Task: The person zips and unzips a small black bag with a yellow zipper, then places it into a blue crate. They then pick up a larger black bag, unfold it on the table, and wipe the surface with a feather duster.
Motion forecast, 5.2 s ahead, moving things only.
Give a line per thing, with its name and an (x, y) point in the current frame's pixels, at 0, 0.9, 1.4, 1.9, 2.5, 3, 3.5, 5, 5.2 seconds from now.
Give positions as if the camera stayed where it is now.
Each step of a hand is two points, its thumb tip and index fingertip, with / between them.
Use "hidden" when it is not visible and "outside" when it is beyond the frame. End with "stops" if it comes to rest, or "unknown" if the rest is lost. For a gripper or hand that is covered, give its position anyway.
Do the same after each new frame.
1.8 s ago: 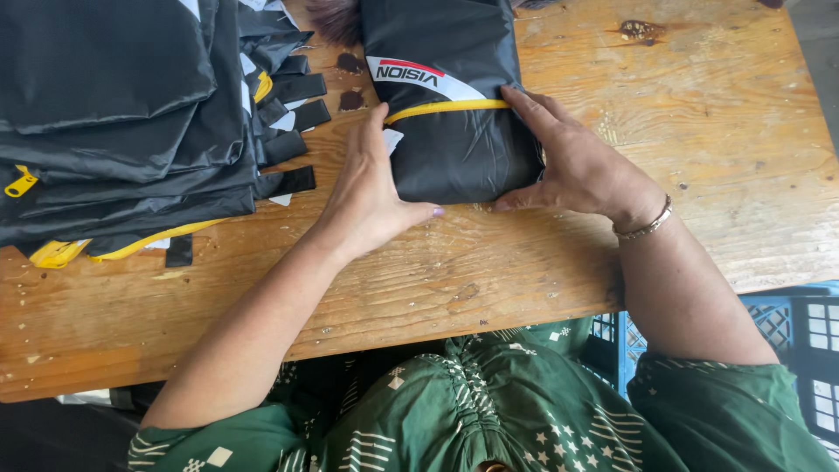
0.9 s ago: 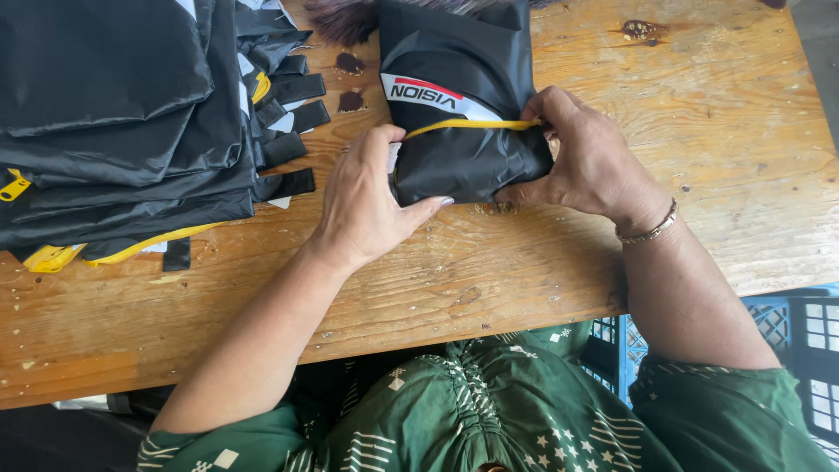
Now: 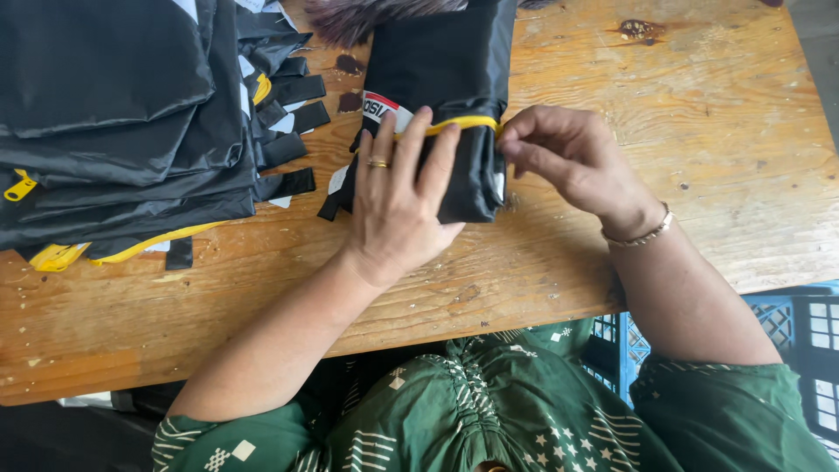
small black pouch with yellow zipper: (435, 105) (448, 117) (423, 80) (421, 79) (405, 97) (414, 110) (417, 112) (440, 110) (442, 108)
left hand: (476, 196)/(450, 130) (401, 141)/(384, 104) (411, 163)/(362, 102) (432, 162)/(403, 110) (369, 114)/(329, 100) (384, 160)/(343, 163) (398, 162)/(383, 156) (481, 193)/(476, 167) (507, 205)/(472, 141)
right hand: (506, 150)/(501, 147) (534, 417)/(481, 363) (446, 86)/(468, 84) (448, 129)/(483, 142) (427, 173)/(460, 132) (461, 223)/(466, 101) (472, 210)/(468, 111) (503, 185)/(504, 199) (510, 180)/(508, 191)

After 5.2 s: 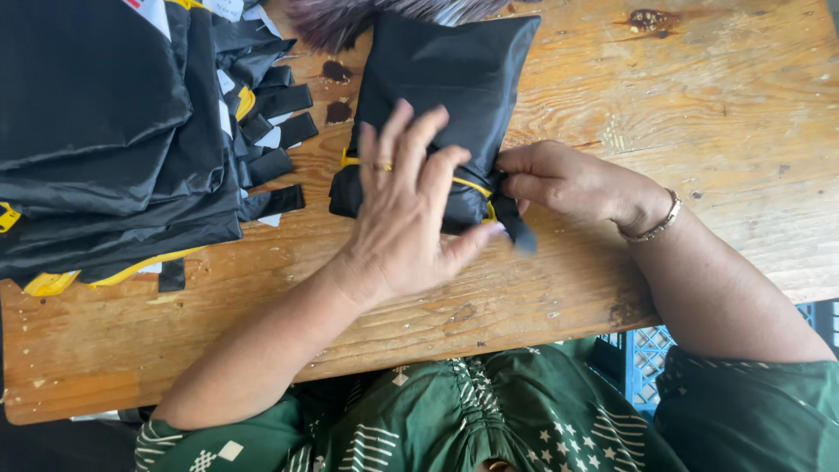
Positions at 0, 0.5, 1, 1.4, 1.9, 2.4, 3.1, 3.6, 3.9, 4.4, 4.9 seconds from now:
small black pouch with yellow zipper: (433, 121) (440, 127) (452, 133) (447, 133) (442, 136) (429, 116) (442, 112) (442, 124) (440, 120) (440, 124) (459, 122)
left hand: (501, 229)/(463, 159) (422, 238)/(402, 134) (425, 252)/(413, 192) (430, 246)/(417, 202) (417, 271)/(383, 175) (432, 224)/(384, 145) (477, 212)/(458, 165) (471, 229)/(436, 126) (461, 227)/(448, 141) (416, 240)/(385, 134) (439, 238)/(418, 187)
right hand: (508, 192)/(507, 204) (464, 234)/(474, 116) (497, 234)/(506, 158) (499, 228)/(500, 166) (498, 247)/(501, 91) (469, 249)/(490, 103) (529, 188)/(515, 143) (498, 217)/(478, 120) (493, 214)/(475, 145) (491, 225)/(476, 116) (492, 233)/(505, 124)

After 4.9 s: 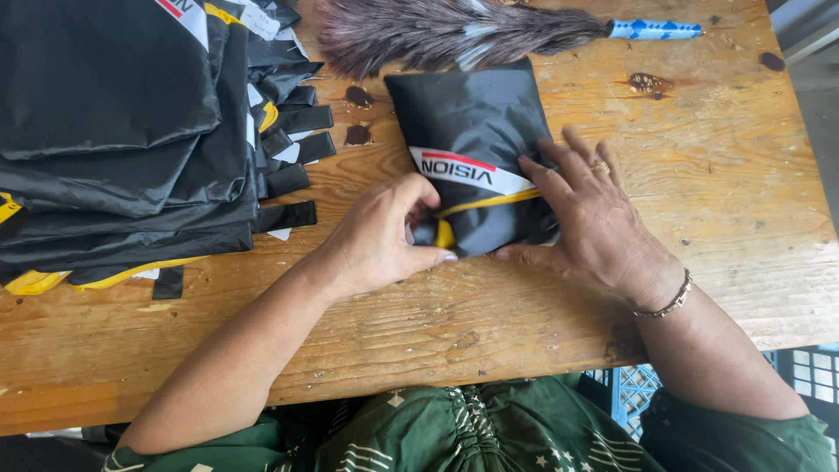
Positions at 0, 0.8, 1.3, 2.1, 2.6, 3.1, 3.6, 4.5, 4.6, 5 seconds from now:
small black pouch with yellow zipper: (478, 155) (473, 160) (461, 155) (440, 155) (459, 167) (466, 155) (464, 152) (464, 146) (465, 135) (471, 138)
left hand: (450, 262)/(434, 212) (459, 251)/(438, 277) (443, 277)/(425, 286) (447, 208)/(441, 233) (412, 191)/(410, 197) (504, 278)/(512, 147) (516, 264)/(519, 181) (494, 258)/(494, 146) (506, 239)/(470, 139) (527, 230)/(453, 154)
right hand: (503, 261)/(521, 160) (486, 254)/(489, 174) (461, 247)/(496, 187) (492, 241)/(500, 148) (551, 208)/(520, 190) (539, 208)/(534, 220) (546, 242)/(552, 257) (558, 203)/(534, 207) (555, 219)/(536, 189) (523, 231)/(521, 195)

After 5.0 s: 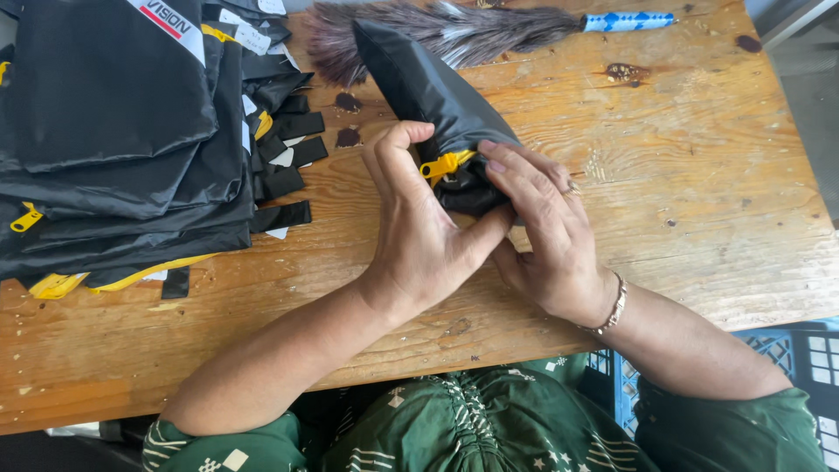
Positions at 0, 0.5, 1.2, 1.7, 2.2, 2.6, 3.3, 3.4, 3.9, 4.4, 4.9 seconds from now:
small black pouch with yellow zipper: (443, 121) (492, 143) (502, 150) (471, 131) (444, 134) (448, 135) (440, 172) (444, 173) (425, 137) (457, 107) (442, 85)
left hand: (503, 206)/(427, 137) (476, 195)/(465, 168) (454, 143)/(420, 158) (427, 42)/(432, 42) (401, 53)/(405, 63) (410, 67)/(411, 69) (401, 76)/(416, 81) (410, 79)/(421, 86) (382, 46)/(404, 62) (376, 18)/(387, 23) (460, 102)/(434, 15)
right hand: (499, 208)/(492, 171) (527, 198)/(516, 166) (526, 141)/(492, 102) (483, 114)/outside (460, 125)/(483, 37) (462, 123)/(484, 13) (438, 146)/(444, 104) (438, 146)/(437, 106) (413, 166)/(418, 75) (467, 111)/(467, 32) (457, 74)/outside

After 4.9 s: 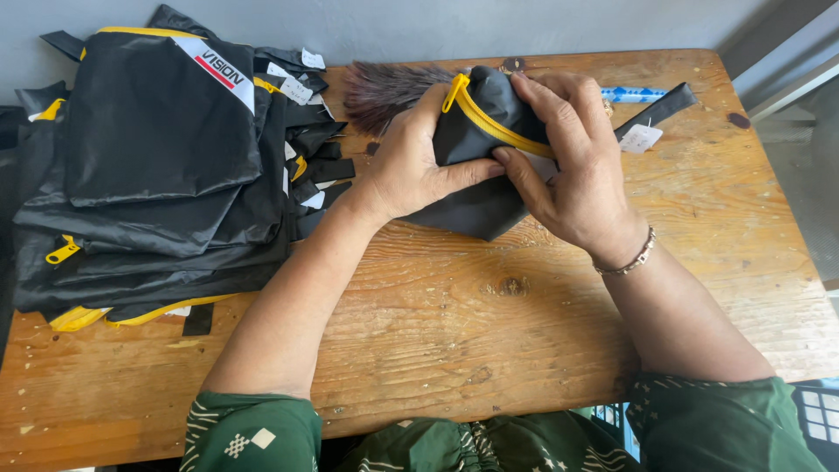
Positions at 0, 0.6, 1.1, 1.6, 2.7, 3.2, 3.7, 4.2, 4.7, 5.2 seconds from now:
small black pouch with yellow zipper: (485, 152) (481, 166) (481, 171) (485, 183) (495, 210) (469, 185) (484, 181) (482, 191) (476, 190) (463, 182)
left hand: (499, 167)/(477, 90) (494, 185)/(471, 122) (488, 192)/(478, 113) (502, 193)/(485, 128) (469, 211)/(468, 171) (383, 208)/(400, 174) (509, 235)/(529, 141) (518, 228)/(506, 195) (522, 229)/(493, 195) (449, 211)/(425, 144)
right hand: (503, 145)/(520, 79) (479, 170)/(498, 122) (478, 180)/(488, 115) (480, 177)/(485, 130) (474, 214)/(505, 149) (577, 190)/(608, 127) (557, 135)/(564, 183) (590, 118)/(610, 168) (596, 126)/(618, 86) (492, 190)/(499, 148)

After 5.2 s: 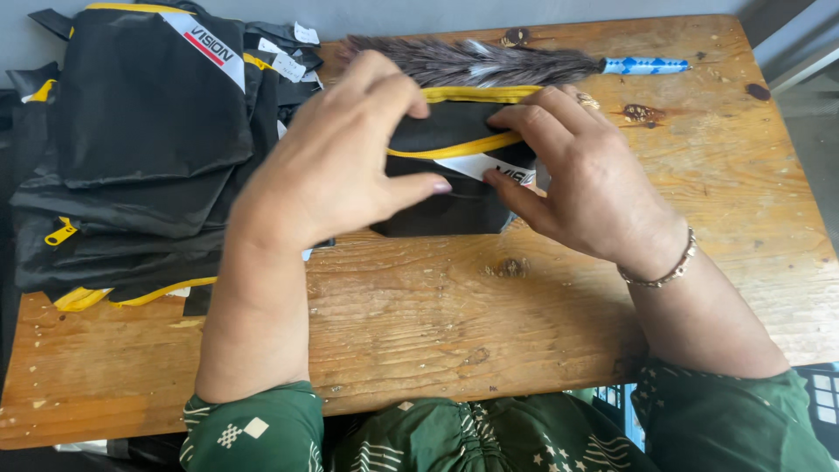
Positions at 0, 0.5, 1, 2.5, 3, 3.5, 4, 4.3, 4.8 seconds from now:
small black pouch with yellow zipper: (459, 160) (495, 184) (516, 204) (569, 217) (511, 169) (515, 172) (529, 185) (519, 181) (501, 175)
left hand: (445, 191)/(419, 120) (449, 138)/(409, 167) (456, 161)/(476, 144) (557, 273)/(520, 212) (468, 181)/(473, 143) (476, 190)/(474, 155) (499, 161)/(507, 158) (482, 177)/(509, 149) (433, 150)/(381, 196)
right hand: (489, 168)/(495, 123) (470, 207)/(477, 146) (501, 226)/(541, 232) (554, 244)/(600, 287) (510, 198)/(546, 208) (500, 209)/(549, 219) (502, 237)/(516, 259) (528, 215)/(545, 225) (505, 201)/(471, 149)

